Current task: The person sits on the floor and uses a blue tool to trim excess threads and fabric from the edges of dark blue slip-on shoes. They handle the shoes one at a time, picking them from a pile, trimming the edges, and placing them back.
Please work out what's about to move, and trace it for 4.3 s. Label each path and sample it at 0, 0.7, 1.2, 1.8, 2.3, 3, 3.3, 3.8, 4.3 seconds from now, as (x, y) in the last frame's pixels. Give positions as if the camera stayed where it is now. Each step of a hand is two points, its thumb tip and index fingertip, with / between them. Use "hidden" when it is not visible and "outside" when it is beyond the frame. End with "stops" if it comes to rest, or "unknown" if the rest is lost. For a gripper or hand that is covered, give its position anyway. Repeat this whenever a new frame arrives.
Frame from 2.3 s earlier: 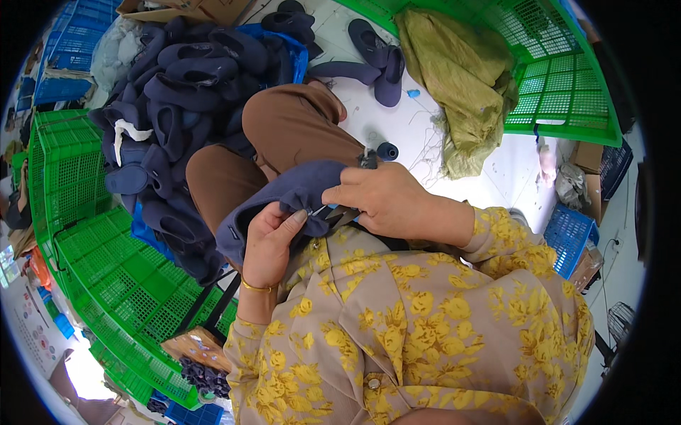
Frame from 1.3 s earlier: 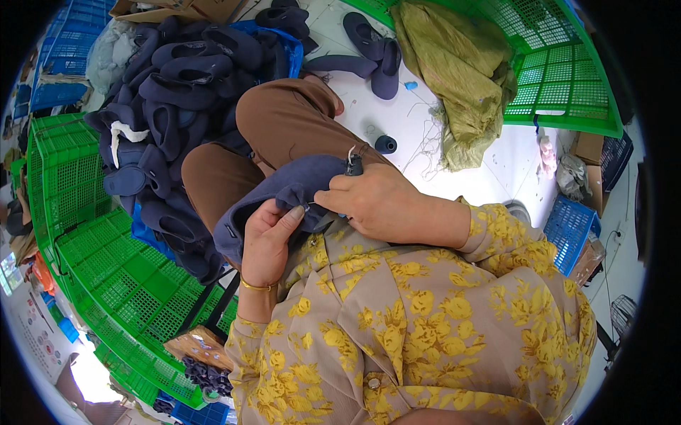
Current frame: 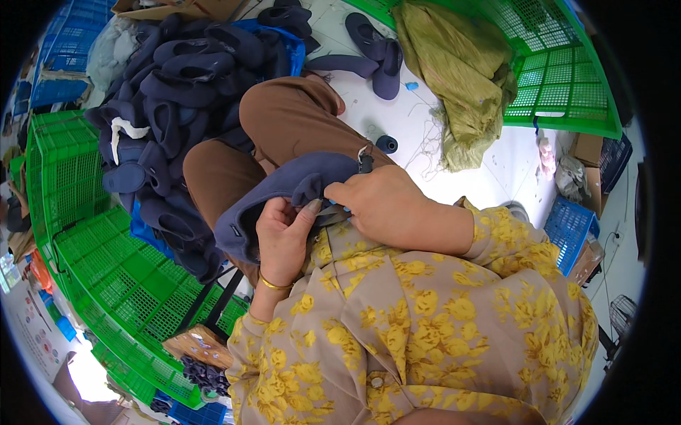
navy slip-on shoe with bow: (281, 189) (276, 193) (276, 192) (276, 189) (271, 194) (256, 210) (250, 225) (208, 188) (219, 209)
black thread snips: (338, 210) (340, 199) (349, 187) (341, 184) (313, 192) (308, 207) (286, 209) (271, 59) hidden
left hand: (316, 205)/(308, 202) (305, 206)/(305, 203) (310, 199)/(312, 204) (312, 196)/(318, 194) (309, 198)/(313, 194) (311, 206)/(317, 194) (311, 203)/(315, 198) (256, 238)/(239, 231) (253, 262)/(248, 252)
right hand: (356, 213)/(343, 197) (350, 196)/(334, 192) (360, 188)/(329, 185) (346, 187)/(331, 177) (323, 194)/(303, 162) (326, 198)/(310, 197) (291, 199)/(264, 206) (266, 67)/(251, 78) unknown

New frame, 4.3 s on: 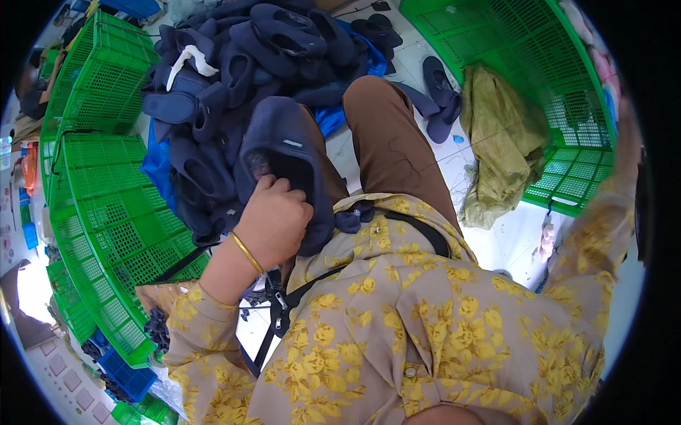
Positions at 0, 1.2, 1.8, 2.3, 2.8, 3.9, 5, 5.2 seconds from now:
navy slip-on shoe with bow: (285, 168) (308, 169) (312, 171) (314, 170) (316, 163) (311, 161) (312, 170) (311, 168)
black thread snips: hidden (340, 223) (339, 224) (333, 228) (320, 230) (322, 210) (336, 217) (329, 214)
right hand: (599, 62)/(594, 57) (346, 221)/(322, 223) (349, 223)/(321, 224) (342, 227)/(325, 222) (333, 228)/(318, 220) (316, 240)/(307, 240) (333, 224)/(329, 221) (332, 221)/(325, 216)

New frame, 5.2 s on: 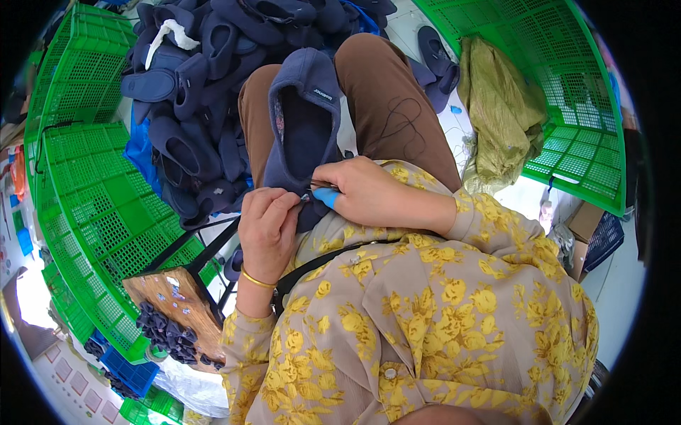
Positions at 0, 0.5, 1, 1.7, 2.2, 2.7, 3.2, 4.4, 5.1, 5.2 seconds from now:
navy slip-on shoe with bow: (303, 134) (295, 132) (296, 132) (294, 138) (301, 134) (300, 132) (300, 133) (304, 134) (307, 122) (312, 115)
black thread snips: (326, 186) (318, 186) (310, 195) (319, 111) (325, 197) (324, 197) (322, 202) (324, 198) (309, 185) (305, 169)
left hand: (294, 207)/(295, 200) (293, 208)/(293, 203) (296, 210)/(293, 203) (294, 205)/(291, 198) (295, 206)/(292, 199) (295, 206)/(291, 199) (299, 211)/(293, 204) (305, 213)/(303, 203) stops
right hand: (329, 193)/(321, 188) (323, 190)/(307, 186) (320, 190)/(302, 176) (303, 143)/(298, 144) (340, 201)/(318, 194) (343, 202)/(321, 195) (333, 206)/(325, 198) (333, 203)/(318, 182) (311, 199)/(289, 198) (302, 189)/(284, 187)

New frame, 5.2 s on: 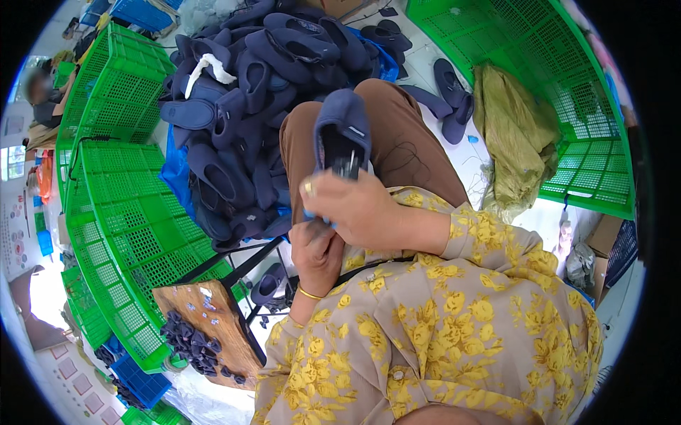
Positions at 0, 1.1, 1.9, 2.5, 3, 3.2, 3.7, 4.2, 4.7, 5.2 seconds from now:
navy slip-on shoe with bow: (339, 149) (360, 173) (357, 185) (359, 186) (365, 182) (367, 184) (378, 184) (372, 188) (376, 189) (382, 185)
black thread snips: (334, 193) (474, 141) (389, 197) (471, 182) (472, 185) (502, 197) (477, 191) (435, 181) (433, 165) (490, 189)
left hand: (337, 234)/(334, 227) (376, 199)/(371, 179) (259, 136)/(266, 138) (250, 112)/(253, 117) (365, 145)/(367, 137) (365, 147)/(366, 139) (378, 147)/(374, 142) (374, 138)/(370, 143) (369, 142)/(363, 149) (373, 144)/(367, 143)
right hand: (332, 210)/(316, 207) (450, 146)/(441, 145) (402, 201)/(385, 182) (454, 183)/(449, 183) (457, 186)/(453, 187) (492, 200)/(491, 199) (554, 235)/(553, 230) (411, 199)/(418, 195) (403, 168)/(418, 184) (471, 186)/(476, 192)

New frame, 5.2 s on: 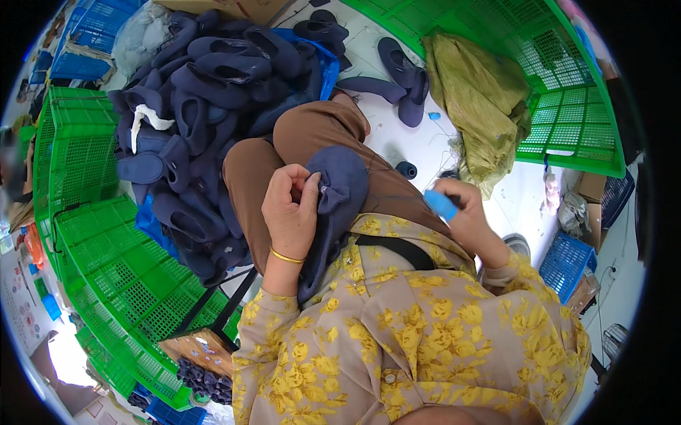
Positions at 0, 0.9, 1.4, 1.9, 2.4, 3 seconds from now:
black thread snips: (451, 195) (358, 197) stops
left hand: (312, 176)/(304, 176) (309, 186)/(316, 182) (307, 186)/(314, 181) (311, 187)/(319, 185) stops
right hand: (428, 198)/(436, 201) (347, 211)/(347, 213) (343, 207)/(343, 210) (342, 208)/(335, 203) (343, 206)/(340, 200) (343, 200)/(343, 196)

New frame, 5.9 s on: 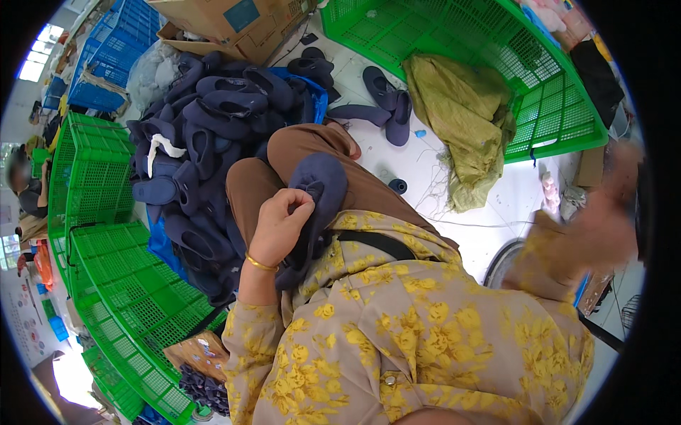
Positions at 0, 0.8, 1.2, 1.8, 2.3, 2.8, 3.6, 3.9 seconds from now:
navy slip-on shoe with bow: (315, 215) (313, 215) (312, 212) (321, 209) (317, 209) (313, 202) stops
black thread snips: hidden (361, 144) (496, 163) (517, 156) (414, 167) (364, 227) (340, 202) (354, 159)
left hand: (309, 206)/(309, 205) (295, 205)/(298, 204) (284, 205)/(288, 205) (313, 195)/(296, 202) (303, 201)/(298, 202) (327, 212)/(323, 213) (312, 212)/(317, 209) (321, 214)/(322, 212)

